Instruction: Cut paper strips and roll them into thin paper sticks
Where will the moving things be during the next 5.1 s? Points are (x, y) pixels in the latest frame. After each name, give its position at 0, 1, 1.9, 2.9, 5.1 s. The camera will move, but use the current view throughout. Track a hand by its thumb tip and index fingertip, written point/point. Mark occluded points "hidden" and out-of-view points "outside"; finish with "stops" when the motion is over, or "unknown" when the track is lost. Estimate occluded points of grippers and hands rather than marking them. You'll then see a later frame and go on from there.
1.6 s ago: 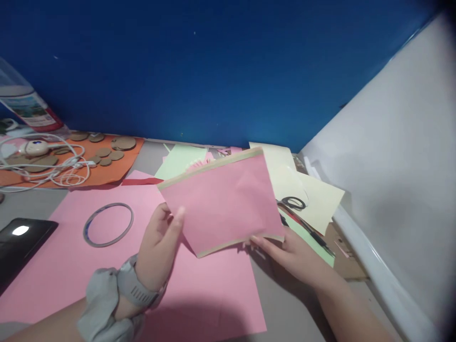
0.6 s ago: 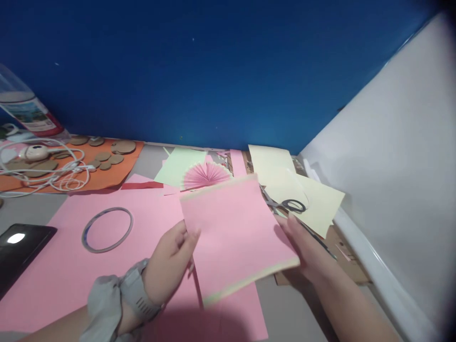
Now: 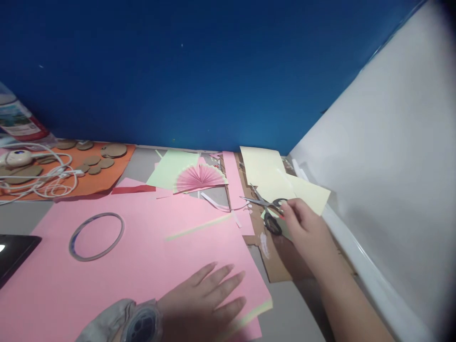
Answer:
pink paper sheet with yellow edges: (214, 261) (214, 259) (214, 258) (219, 270) (204, 278)
black-handled scissors: (268, 206) (323, 183) (293, 196) (295, 201) (295, 201)
black and clear pen: (298, 228) (298, 228) (298, 228) (399, 230) (236, 242)
left hand: (235, 326)/(246, 305) (230, 314)/(243, 298) (227, 301)/(240, 295) (226, 328)/(249, 316) outside/(251, 326)
right hand: (280, 207)/(279, 214) (310, 195)/(304, 198) (306, 203)/(306, 202) (321, 208)/(327, 232) (193, 234)/(201, 245)

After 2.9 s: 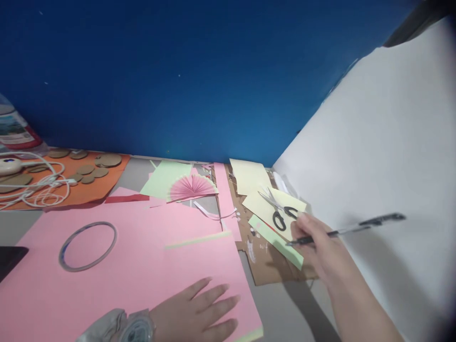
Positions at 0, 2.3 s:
pink paper sheet with yellow edges: (209, 276) (195, 285)
black and clear pen: (346, 231) (224, 247)
left hand: (214, 330)/(235, 318) outside/(238, 328)
right hand: (294, 214)/(299, 235) (185, 241)/(192, 250)

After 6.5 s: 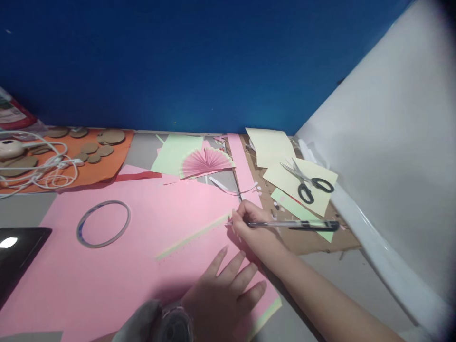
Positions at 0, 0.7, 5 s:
pink paper sheet with yellow edges: (210, 266) (208, 275) (208, 275)
black and clear pen: (284, 224) (283, 215) (259, 240)
left hand: (255, 309)/(263, 283) (256, 323)/(266, 281) outside
right hand: (233, 211)/(241, 222) (236, 209)/(242, 217) (207, 229)/(217, 240)

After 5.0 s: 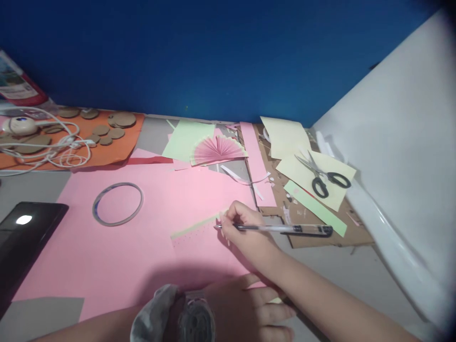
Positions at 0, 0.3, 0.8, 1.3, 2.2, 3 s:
black and clear pen: (274, 229) (283, 228) (284, 224) (288, 221) (301, 222) (314, 226)
left hand: (282, 337)/(288, 329) outside/(293, 334) outside/(293, 333) (279, 336)/(292, 331) (280, 338)/(294, 332) outside/(295, 332)
right hand: (221, 216)/(230, 227) (225, 215)/(236, 226) (229, 212)/(240, 223) (235, 210)/(245, 220) (245, 206)/(257, 218) (253, 203)/(263, 216)

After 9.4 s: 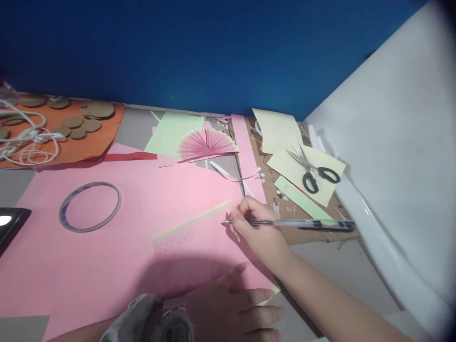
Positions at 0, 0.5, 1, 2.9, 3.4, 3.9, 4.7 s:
pink paper sheet with yellow edges: (208, 263) (208, 263) (208, 263) (208, 263) (208, 263) (208, 263) (205, 226)
black and clear pen: (288, 223) (296, 219) (291, 215) (303, 222) (236, 271) (244, 269) (255, 266)
right hand: (231, 210)/(243, 222) (237, 203)/(251, 217) (239, 204)/(250, 216) (233, 217)/(232, 233) (182, 274)/(195, 281) unknown

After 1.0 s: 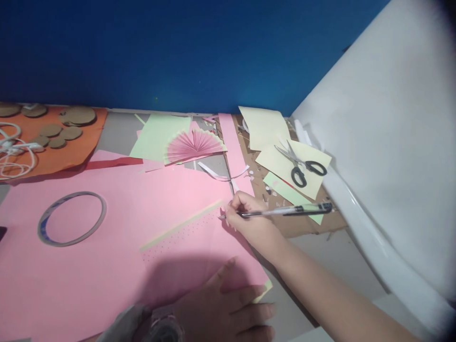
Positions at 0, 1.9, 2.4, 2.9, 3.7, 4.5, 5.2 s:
pink paper sheet with yellow edges: (198, 264) (198, 264) (198, 264) (198, 264) (193, 230) (196, 228) (197, 231)
black and clear pen: (276, 212) (283, 219) (224, 274) (232, 271) (243, 267) (257, 264) (273, 260)
left hand: (258, 339)/(268, 328) (262, 324)/(266, 305) unknown
right hand: (226, 205)/(238, 216) (217, 220)/(219, 236) (171, 282)/(184, 288) unknown

